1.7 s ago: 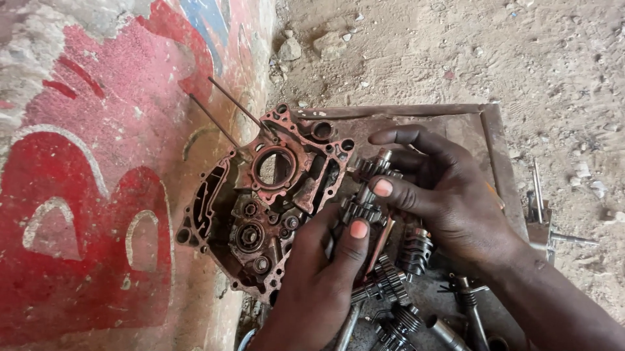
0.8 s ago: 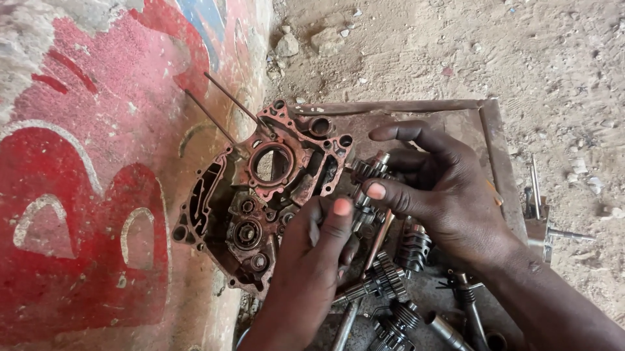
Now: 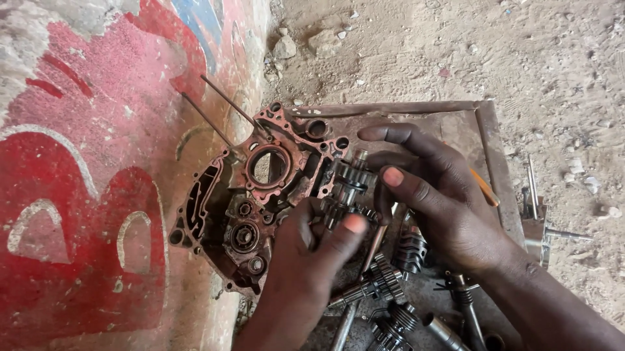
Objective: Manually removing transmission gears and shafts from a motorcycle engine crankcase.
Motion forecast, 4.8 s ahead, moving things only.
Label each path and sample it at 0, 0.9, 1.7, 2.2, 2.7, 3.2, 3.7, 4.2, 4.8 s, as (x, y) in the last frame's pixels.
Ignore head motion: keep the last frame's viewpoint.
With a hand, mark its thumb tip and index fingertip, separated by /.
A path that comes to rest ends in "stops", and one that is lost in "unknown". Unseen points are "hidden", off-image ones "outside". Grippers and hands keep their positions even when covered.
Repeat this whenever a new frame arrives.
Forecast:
transmission shaft with gears: (344, 203) (354, 212) (348, 212) (347, 213) (351, 213) (353, 215) (355, 225) (354, 228) (327, 227)
small steel gear: (354, 176) (367, 195) (356, 196) (357, 184) (361, 179) (359, 190) (362, 207) (367, 208) (372, 208)
left hand: (357, 218)/(354, 228) (364, 224)/(366, 203) (370, 228)/(373, 200) (372, 233)/(348, 210) (371, 237)/(335, 177) (347, 214)/(350, 187) (345, 213)/(355, 208) (337, 213)/(350, 202) (308, 205)/(326, 229)
right hand: (385, 174)/(364, 138) (390, 184)/(352, 143) (378, 216)/(345, 150) (370, 199)/(360, 153) (370, 190)/(368, 150) (364, 200)/(368, 160) (358, 184)/(350, 188) (359, 180)/(355, 207) (350, 219)/(357, 216)

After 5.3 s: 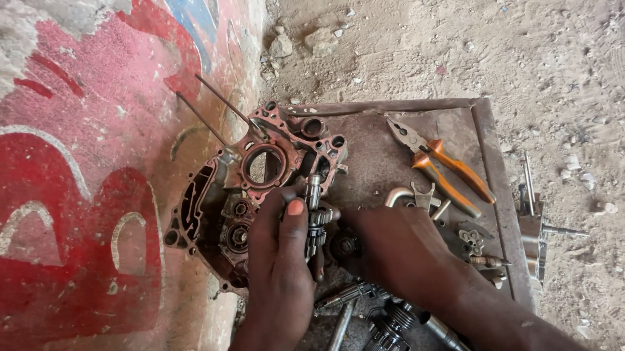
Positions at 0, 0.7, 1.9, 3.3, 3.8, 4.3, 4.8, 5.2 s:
transmission shaft with gears: (314, 223) (314, 223) (333, 222) (321, 224) (315, 226) (315, 226) (315, 224) (304, 214)
dark medium gear: (346, 244) (356, 217) (360, 188) (339, 199) (336, 200) (336, 199) (369, 164) (375, 188)
left hand: (293, 204)/(317, 203) (293, 204)/(314, 189) (341, 229)/(323, 180) (352, 230)/(327, 194) (352, 231)/(316, 202) (353, 232)/(319, 198) (347, 228)/(324, 183) (324, 212)/(301, 177)
right hand: (354, 264)/(350, 232) (346, 241)/(348, 219) (367, 202)/(345, 174) (358, 213)/(338, 184) (348, 223)/(336, 187) (347, 224)/(339, 185) (387, 160)/(370, 149) (367, 196)/(365, 192)

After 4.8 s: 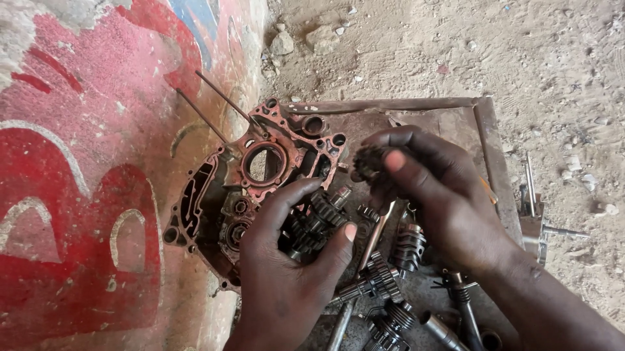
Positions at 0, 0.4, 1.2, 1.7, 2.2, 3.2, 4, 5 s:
transmission shaft with gears: (314, 222) (303, 212) (307, 216) (322, 226) (328, 224) (314, 225) stops
small steel gear: (368, 213) (368, 213) (374, 207) (377, 204) (371, 191) (340, 199) stops
dark medium gear: (370, 163) (376, 187) (355, 217) hidden hidden hidden hidden hidden
left hand: (347, 227)/(325, 182) (324, 210)/(301, 176) (333, 213)/(309, 177) (354, 234)/(332, 191) (359, 236)/(335, 188) (349, 229)/(325, 189) (348, 229)/(323, 186) (346, 227)/(332, 184)
right hand: (388, 158)/(371, 148) (367, 195)/(365, 191) (370, 235)/(353, 219) (372, 207)/(361, 197) (377, 180)/(382, 173) (345, 218)/(339, 182) (346, 215)/(332, 190) (348, 213)/(333, 187)

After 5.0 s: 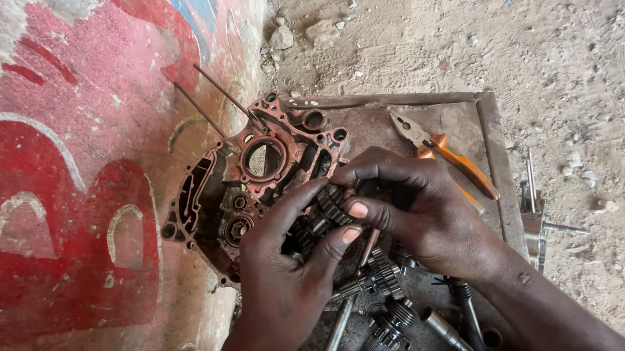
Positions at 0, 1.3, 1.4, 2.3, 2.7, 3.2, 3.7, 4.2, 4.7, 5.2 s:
transmission shaft with gears: (316, 222) (326, 240) (323, 242) (315, 242) (301, 239) (305, 240) stops
small steel gear: (339, 198) (329, 212) (327, 214) (320, 210) (301, 206) (308, 204) (312, 205) (314, 202) (303, 183) (302, 181)
left hand: (348, 223)/(333, 179) (308, 204)/(331, 198) (309, 201)/(331, 201) (303, 199)/(323, 199) (282, 200)/(305, 197) (290, 195)/(310, 196) (293, 194)/(312, 194) (296, 205)/(328, 199) (290, 186)/(311, 195) (287, 184)/(306, 198)
right hand: (349, 208)/(334, 182) (357, 196)/(347, 208) (354, 204)/(341, 197) (357, 184)/(344, 192) (373, 191)/(366, 186) (364, 236)/(367, 219) (368, 226)/(370, 226) (361, 228)/(363, 228) (366, 226)/(364, 226) (353, 219)/(349, 219)

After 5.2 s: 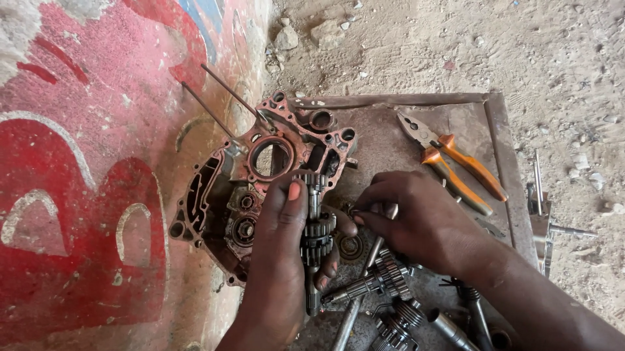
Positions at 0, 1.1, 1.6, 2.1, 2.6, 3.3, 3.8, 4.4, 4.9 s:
transmission shaft with gears: (316, 240) (336, 240) (335, 241) (341, 241) (343, 240) (345, 240) (344, 241) (344, 240) (357, 241)
small steel gear: (311, 180) (316, 198) (310, 195) (314, 198) (314, 198) (318, 196) (317, 196) (317, 196) (343, 195)
thin metal washer: (355, 213) (346, 195) (338, 203) (345, 205) (348, 205) (352, 203) (350, 209) hidden hidden
left hand: (297, 183)/(315, 198) (311, 199)/(307, 181) (305, 199)/(317, 181) (312, 203)/(318, 179) (311, 204)/(316, 184) (316, 204)/(320, 181) (314, 206)/(319, 190) (314, 206)/(317, 188) (343, 212)/(343, 187)
right hand: (360, 219)/(357, 218) (352, 205)/(337, 189) (348, 217)/(335, 205) (352, 214)/(340, 203) (352, 221)/(340, 205) (361, 208)/(357, 197) (357, 224)/(352, 184) (353, 234)/(347, 199) (358, 211)/(345, 184)

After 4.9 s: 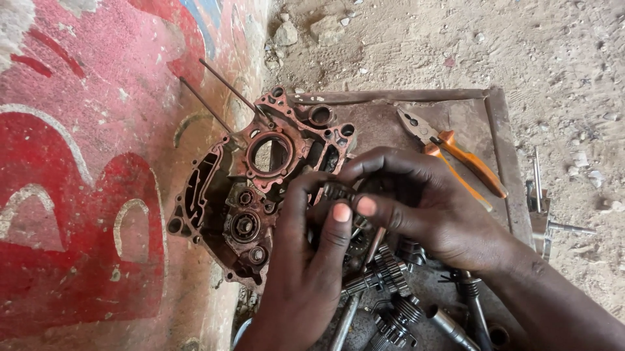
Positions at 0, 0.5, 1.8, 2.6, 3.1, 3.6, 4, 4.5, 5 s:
transmission shaft with gears: (353, 237) (343, 231) (342, 221) (352, 230) (358, 240) (359, 247) (359, 247) (356, 236) (362, 228)
small steel gear: (340, 190) (366, 171) (348, 197) (365, 216) (371, 238) (373, 247) (374, 243) (371, 226) (381, 211)
left hand: (340, 207)/(340, 182) (318, 195)/(351, 191) (336, 225)/(334, 181) (349, 270)/(354, 181) (352, 292)/(361, 186) (349, 298)/(370, 196) (355, 286)/(370, 190) (360, 277)/(367, 187) (387, 244)/(358, 176)
right hand: (355, 206)/(342, 179) (379, 180)/(369, 173) (374, 161)/(376, 194) (407, 156)/(379, 141) (413, 172)/(380, 168) (419, 175)/(375, 173) (415, 179)/(370, 177) (409, 175)/(375, 178) (413, 167)/(374, 164)

